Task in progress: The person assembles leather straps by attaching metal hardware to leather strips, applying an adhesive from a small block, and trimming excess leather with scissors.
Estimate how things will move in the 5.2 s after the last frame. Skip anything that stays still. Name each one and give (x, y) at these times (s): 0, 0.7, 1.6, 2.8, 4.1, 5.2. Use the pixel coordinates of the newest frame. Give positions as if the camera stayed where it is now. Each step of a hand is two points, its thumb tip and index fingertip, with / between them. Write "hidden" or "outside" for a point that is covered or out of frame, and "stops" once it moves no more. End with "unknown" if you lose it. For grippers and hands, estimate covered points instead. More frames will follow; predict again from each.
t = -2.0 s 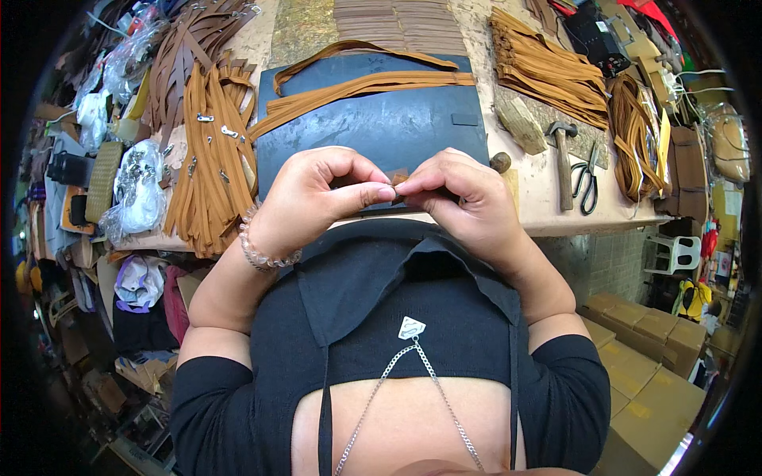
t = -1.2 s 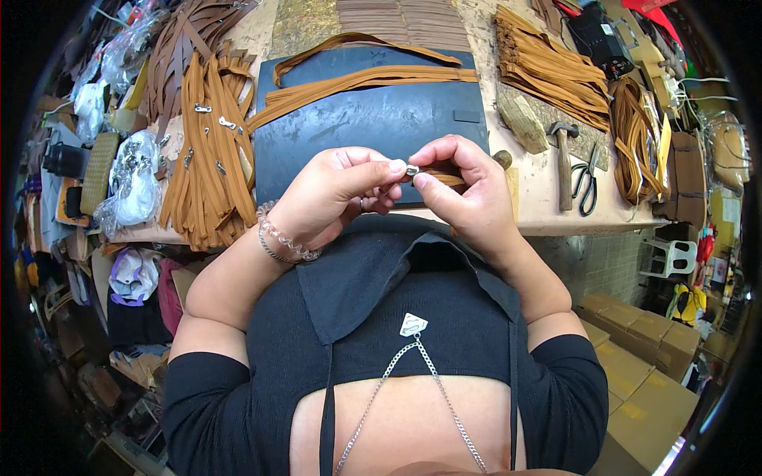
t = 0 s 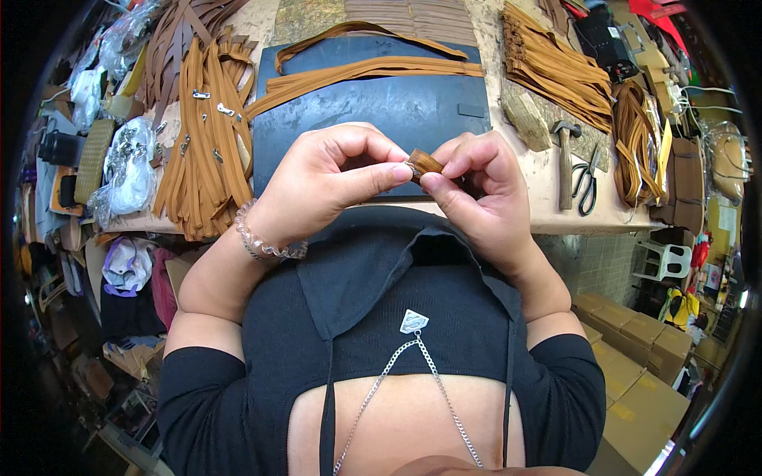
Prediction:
tan zipper tape: (429, 165) (429, 167) (417, 183) (440, 203) (432, 206) (431, 191)
silver zipper slider: (411, 168) (414, 170) (407, 177) (433, 174) (422, 199) (426, 149)
left hand: (398, 178)/(401, 172) (401, 185)/(398, 170) (391, 186)/(392, 170) (409, 179)/(404, 174) (412, 216)/(412, 185) (408, 154)/(407, 140)
right hand: (424, 184)/(443, 171) (425, 187)/(444, 185) (429, 184)/(436, 188) (431, 180)/(428, 162) (434, 197)/(445, 175) (451, 145)/(439, 141)

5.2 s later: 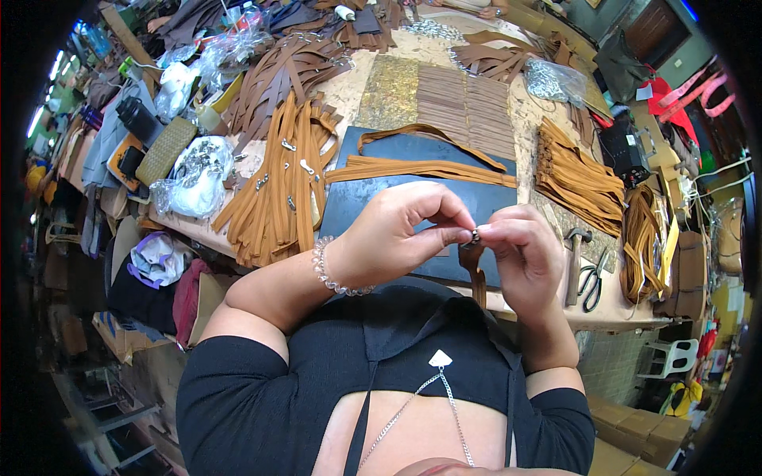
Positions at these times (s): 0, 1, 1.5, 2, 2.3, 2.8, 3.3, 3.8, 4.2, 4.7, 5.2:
tan zipper tape: (473, 264) (462, 273) (462, 273) (467, 270) (467, 266) (453, 274) (461, 270) (448, 251) (474, 261) (447, 227) (486, 234)
silver zipper slider: (474, 237) (456, 266) (456, 256) (461, 255) (464, 254) (455, 269) (458, 260) (448, 256) (441, 253) (429, 223) (421, 203)
left hand: (461, 238)/(463, 228) (440, 263)/(458, 252) (447, 265)/(453, 246) (446, 258)/(455, 249) (453, 263)/(457, 245) (446, 266)/(445, 257) (441, 263)/(449, 249) (438, 266)/(443, 247) (439, 240)/(438, 233) (425, 232)/(436, 230) (415, 198)/(420, 194)
right hand: (489, 237)/(484, 232) (468, 267)/(469, 260) (465, 263)/(473, 260) (467, 254)/(483, 258) (473, 256)/(482, 251) (468, 264)/(464, 259) (466, 262)/(486, 244) (464, 258)/(473, 254) (434, 266)/(452, 248) (446, 236)/(454, 237) (424, 211)/(428, 211)

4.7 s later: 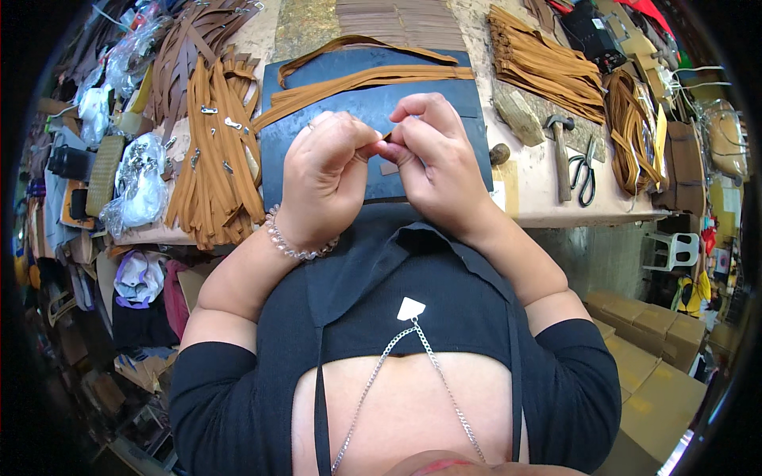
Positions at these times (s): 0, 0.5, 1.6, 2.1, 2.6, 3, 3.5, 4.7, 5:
tan zipper tape: (389, 137) (449, 135) (444, 144) (367, 125) (439, 148) (444, 151) (379, 123) stops
silver zipper slider: (372, 139) (362, 119) hidden (355, 134) (352, 137) hidden hidden hidden (362, 137)
left hand: (364, 150)/(374, 145) (354, 116)/(357, 109) (342, 126)/(350, 120) (345, 121)/(358, 116) (354, 124)/(355, 127) (352, 127)/(351, 130) (361, 137)/(359, 137) (357, 139)/(359, 130) (352, 139)/(362, 129)
right hand: (392, 148)/(402, 147) (369, 127)/(374, 126) (361, 137)/(371, 144) (367, 144)/(382, 157) (355, 151)/(363, 158) (360, 148)/(371, 153) (354, 150)/(349, 155) (366, 145)/(360, 161) (372, 139)/(365, 158)

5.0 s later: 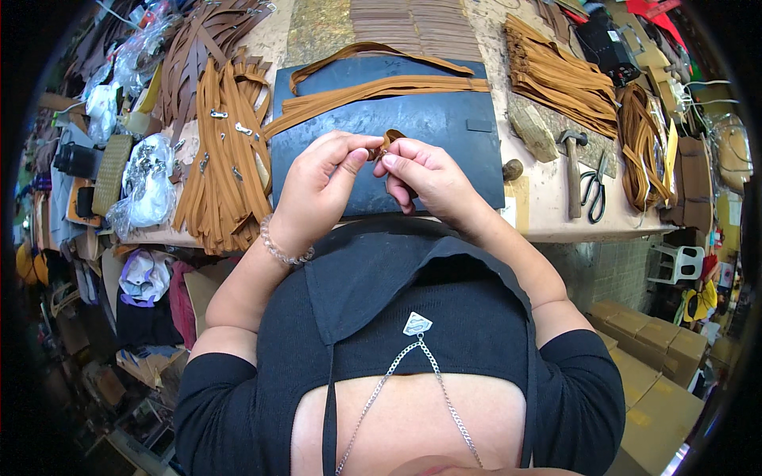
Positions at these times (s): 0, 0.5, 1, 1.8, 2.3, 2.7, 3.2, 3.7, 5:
tan zipper tape: (393, 139) (406, 134) (389, 146) (371, 128) (300, 156) (307, 156) stops
silver zipper slider: (375, 154) (379, 151) (381, 140) (386, 121) (327, 154) stops
small brown leather tab: hidden hidden (370, 210) (370, 210) (365, 211) (424, 146) (421, 145) (420, 153) (425, 140)
left hand: (366, 156)/(375, 145) (374, 159)/(380, 150) (356, 122)/(357, 122) (336, 155)/(352, 152) (281, 156)/(270, 147) (396, 173)/(404, 158) (401, 168)/(403, 161) (401, 165)/(396, 161) (400, 162)/(405, 151)
right hand: (385, 155)/(378, 174) (383, 160)/(378, 174) (393, 160)/(394, 160) (514, 68)/(515, 48) (379, 211)/(377, 195) (430, 156)/(430, 150) (431, 151)/(436, 147) (440, 136)/(442, 114) (427, 141)/(429, 136)

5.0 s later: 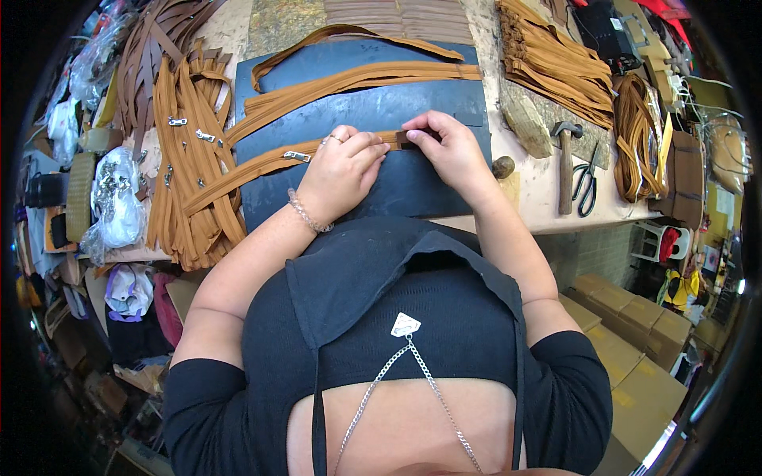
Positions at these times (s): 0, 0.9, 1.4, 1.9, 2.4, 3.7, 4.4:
tan zipper tape: (281, 157) (275, 156) (281, 178) stops
silver zipper slider: (298, 156) (295, 154) (290, 178) stops
small brown leather tab: (407, 139) (390, 143) (401, 166) (397, 162) (394, 163) stops
left hand: (379, 160)/(385, 149) (385, 142)/(386, 127) (384, 166)/(377, 163) (385, 162)/(377, 157) (384, 168)/(384, 160) stops
right hand: (410, 136)/(411, 130) (399, 138)/(408, 129) (409, 167)/(412, 162) (402, 159)/(412, 156) (405, 161)/(404, 152) (408, 164)/(406, 156) (403, 165)/(405, 160)

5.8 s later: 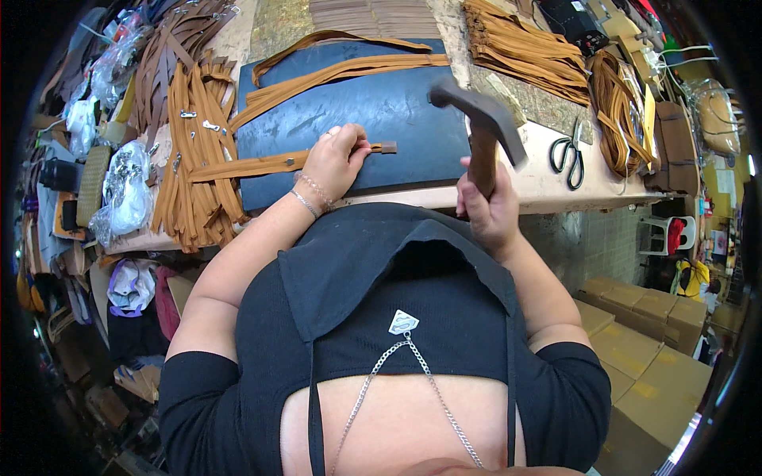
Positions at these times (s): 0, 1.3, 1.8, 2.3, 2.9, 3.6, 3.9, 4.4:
tan zipper tape: (282, 162) (283, 155) (156, 133) (170, 143) stops
small brown leather tab: (388, 148) (312, 79) hidden hidden hidden hidden hidden hidden
wooden-handled hammer: (482, 149) (540, 130) stops
dark patterned cloth: hidden hidden hidden hidden (512, 217) outside outside outside
left hand: (366, 149)/(360, 139) (301, 116)/(303, 115) (142, 68)/(131, 63) (428, 210)/(434, 206) (421, 208)/(424, 210) stops
right hand: (455, 187)/(460, 164) (528, 153)/(539, 131) (464, 241)/(456, 226) (464, 244)/(461, 219) (542, 223)/(535, 223) outside unknown

